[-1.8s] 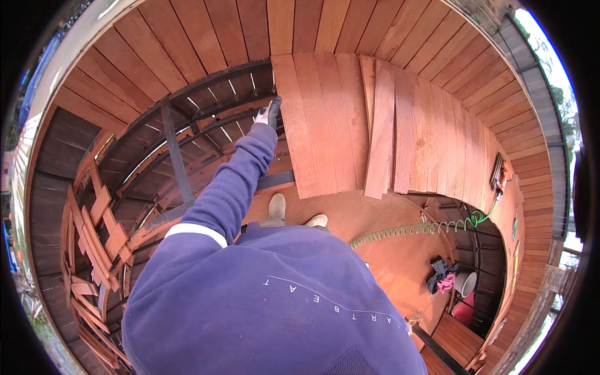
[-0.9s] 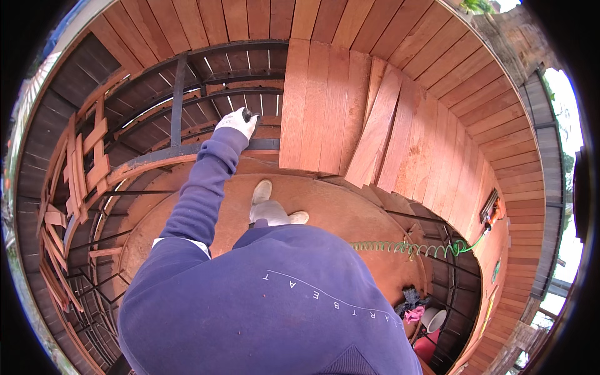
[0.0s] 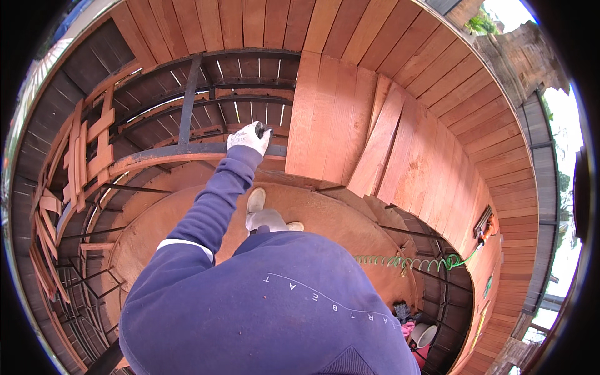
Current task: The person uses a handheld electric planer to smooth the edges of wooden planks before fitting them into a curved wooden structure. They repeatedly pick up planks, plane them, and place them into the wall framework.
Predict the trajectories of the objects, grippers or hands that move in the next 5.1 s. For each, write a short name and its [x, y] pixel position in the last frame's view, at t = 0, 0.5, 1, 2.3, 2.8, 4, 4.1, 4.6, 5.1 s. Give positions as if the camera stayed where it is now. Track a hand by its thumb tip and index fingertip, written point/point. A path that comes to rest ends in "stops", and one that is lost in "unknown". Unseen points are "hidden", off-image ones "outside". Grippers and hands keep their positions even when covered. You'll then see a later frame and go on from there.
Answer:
blue electric hand planer: hidden hidden hidden [372, 213] [368, 213] [382, 209] [383, 209] [389, 208] [396, 212]
reddish wooden plank: [303, 112] [303, 112] [303, 112] [342, 63] [377, 68] [432, 114] [432, 114] [445, 143] [449, 177]
left hand: [269, 129]/[261, 130] [285, 98]/[286, 101] [292, 94]/[286, 99] outside/[329, 5] [383, 16]/[355, 8] [413, 67]/[401, 70] [414, 68]/[401, 70] [407, 97]/[401, 96] [397, 124]/[396, 118]

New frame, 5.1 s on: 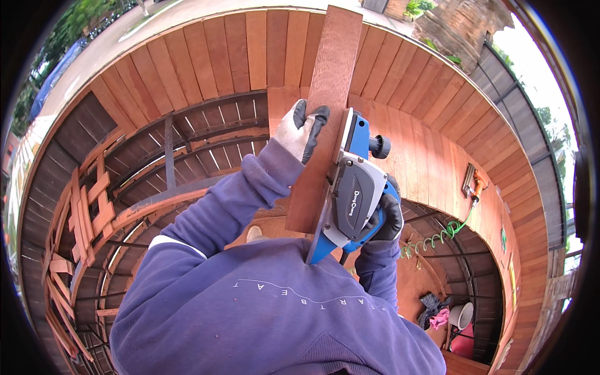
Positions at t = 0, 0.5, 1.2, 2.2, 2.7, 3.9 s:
blue electric hand planer: [354, 187] [361, 183] [387, 154] [427, 111] [440, 112] hidden
reddish wooden plank: [327, 114] [328, 139] [344, 151] [364, 147] [336, 129] [263, 141]
left hand: [321, 114]/[322, 111] [314, 148]/[320, 142] [325, 170]/[326, 164] [338, 178]/[339, 169] [315, 149]/[321, 142] [262, 132]/[255, 137]
right hand: [391, 200]/[387, 176] [397, 197]/[393, 173] [426, 174]/[413, 150] [457, 132]/[449, 110] [481, 133]/[472, 114] [368, 310]/[373, 308]

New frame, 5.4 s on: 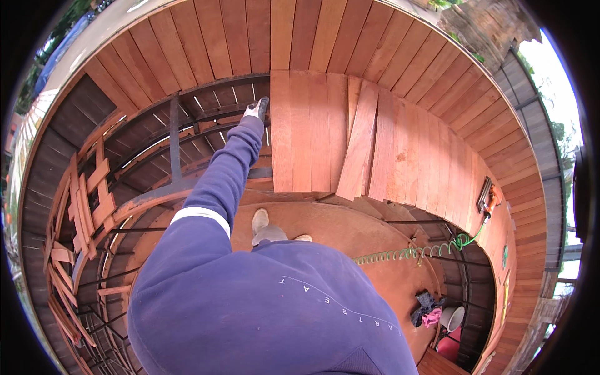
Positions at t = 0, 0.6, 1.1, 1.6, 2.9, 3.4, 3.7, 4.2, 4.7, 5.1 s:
blue electric hand planer: hidden hidden [380, 286] [438, 210] [429, 182] stops
slightly warped reddish wooden plank: [361, 140] [361, 140] [361, 140] [361, 140] [361, 140] [271, 135] [260, 143] [268, 143] [263, 141] [264, 140]
left hand: [269, 100]/[263, 104] [295, 152]/[299, 129] [247, 153]/[242, 148] [253, 157]/[248, 154] [252, 161]/[252, 153] [256, 100]/[266, 108] [256, 102]/[258, 111] [266, 104]/[262, 110] stops
right hand: [354, 300]/[359, 298] [350, 302]/[356, 300] [387, 292]/[396, 285] [451, 203]/[460, 193] [366, 171]/[383, 159] [268, 190]/[284, 160] [268, 215]/[274, 204] [275, 205]/[265, 209] [272, 204]/[265, 207] [270, 202]/[264, 206]

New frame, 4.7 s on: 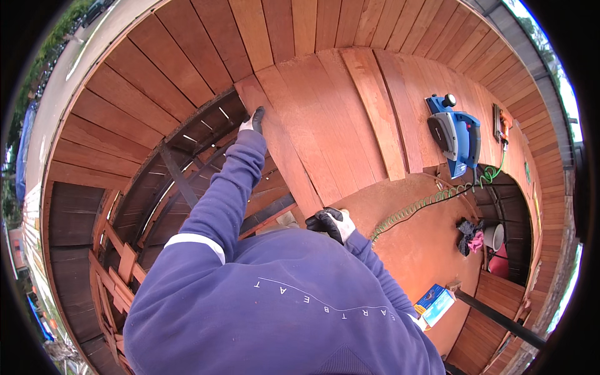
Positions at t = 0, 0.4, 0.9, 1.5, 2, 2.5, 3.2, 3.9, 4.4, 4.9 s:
slightly warped reddish wooden plank: [277, 146] [278, 145] [281, 145] [282, 144] [282, 147] [281, 147] [280, 145] [280, 143] [345, 114] [361, 119]
pinkish-brown wooden plank: [402, 110] [402, 110] [402, 110] [402, 110] [402, 110] [402, 110] [402, 110] [403, 114] [409, 114] [428, 117]
left hand: [263, 108]/[262, 113] [263, 111]/[262, 115] [267, 112]/[265, 116] [267, 115]/[268, 119] [269, 115]/[269, 118] [249, 117]/[257, 120] [265, 134]/[269, 134] [264, 133]/[268, 140] [338, 100]/[330, 106] [359, 98]/[347, 107]
right hand: [322, 214]/[315, 219] [321, 215]/[314, 218] [323, 211]/[316, 217] [324, 216]/[318, 223] [324, 216]/[318, 223] [327, 216]/[321, 215] [343, 221]/[337, 217] [407, 170]/[395, 173] [419, 160]/[414, 162] [444, 189]/[437, 189]

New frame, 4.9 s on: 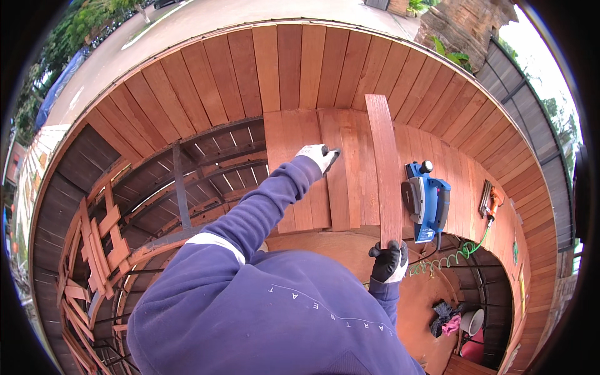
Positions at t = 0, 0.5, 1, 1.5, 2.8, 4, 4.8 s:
pinkish-brown wooden plank: [387, 171] [252, 174] [260, 174] [261, 173] [261, 176] [300, 178] [298, 168]
left hand: [334, 150]/[324, 157] [246, 148]/[248, 155] [261, 151]/[257, 157] [262, 152]/[260, 156] [247, 152]/[256, 160] [298, 159]/[290, 162] [286, 142]/[289, 146]
right hand: [396, 242]/[390, 241] [277, 246]/[274, 250] [281, 241]/[272, 246] [278, 245]/[269, 250] [283, 246]/[279, 246] [369, 230]/[358, 235] [446, 199]/[463, 189]

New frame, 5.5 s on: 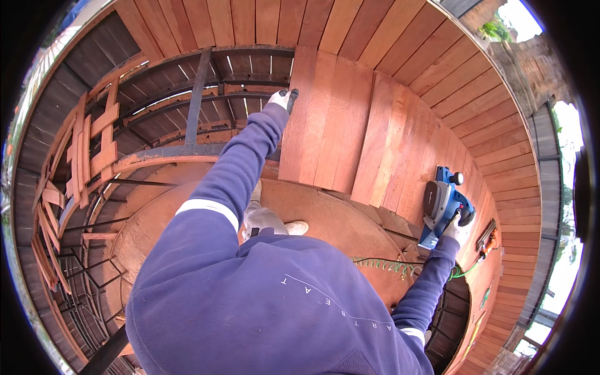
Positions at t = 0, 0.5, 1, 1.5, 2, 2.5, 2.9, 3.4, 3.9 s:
blue electric hand planer: [444, 207] [444, 208] [445, 208] [444, 207] [444, 205] [446, 204] [447, 205] [476, 234] [476, 234]
reddish wooden plank: [316, 117] [316, 117] [316, 117] [316, 117] [316, 117] [314, 117] [307, 111] [386, 162] [415, 144]
pinkish-brown wooden plank: [297, 113] [297, 115] [299, 117] [294, 116] [279, 114] [283, 80] stops
left hand: [297, 91]/[289, 96] [298, 96]/[292, 97] [303, 92]/[291, 95] [296, 93]/[288, 97] [282, 91]/[272, 94] [314, 99]/[301, 92] [300, 91]/[294, 85] [372, 133]/[393, 137] [416, 110]/[409, 112]
right hand: [459, 213]/[475, 208] [461, 216]/[476, 213] [461, 217]/[476, 216] [460, 215]/[476, 215] [460, 214]/[476, 214] [459, 211]/[475, 210] [456, 208]/[476, 208] [438, 207]/[448, 178] [392, 227]/[392, 213]

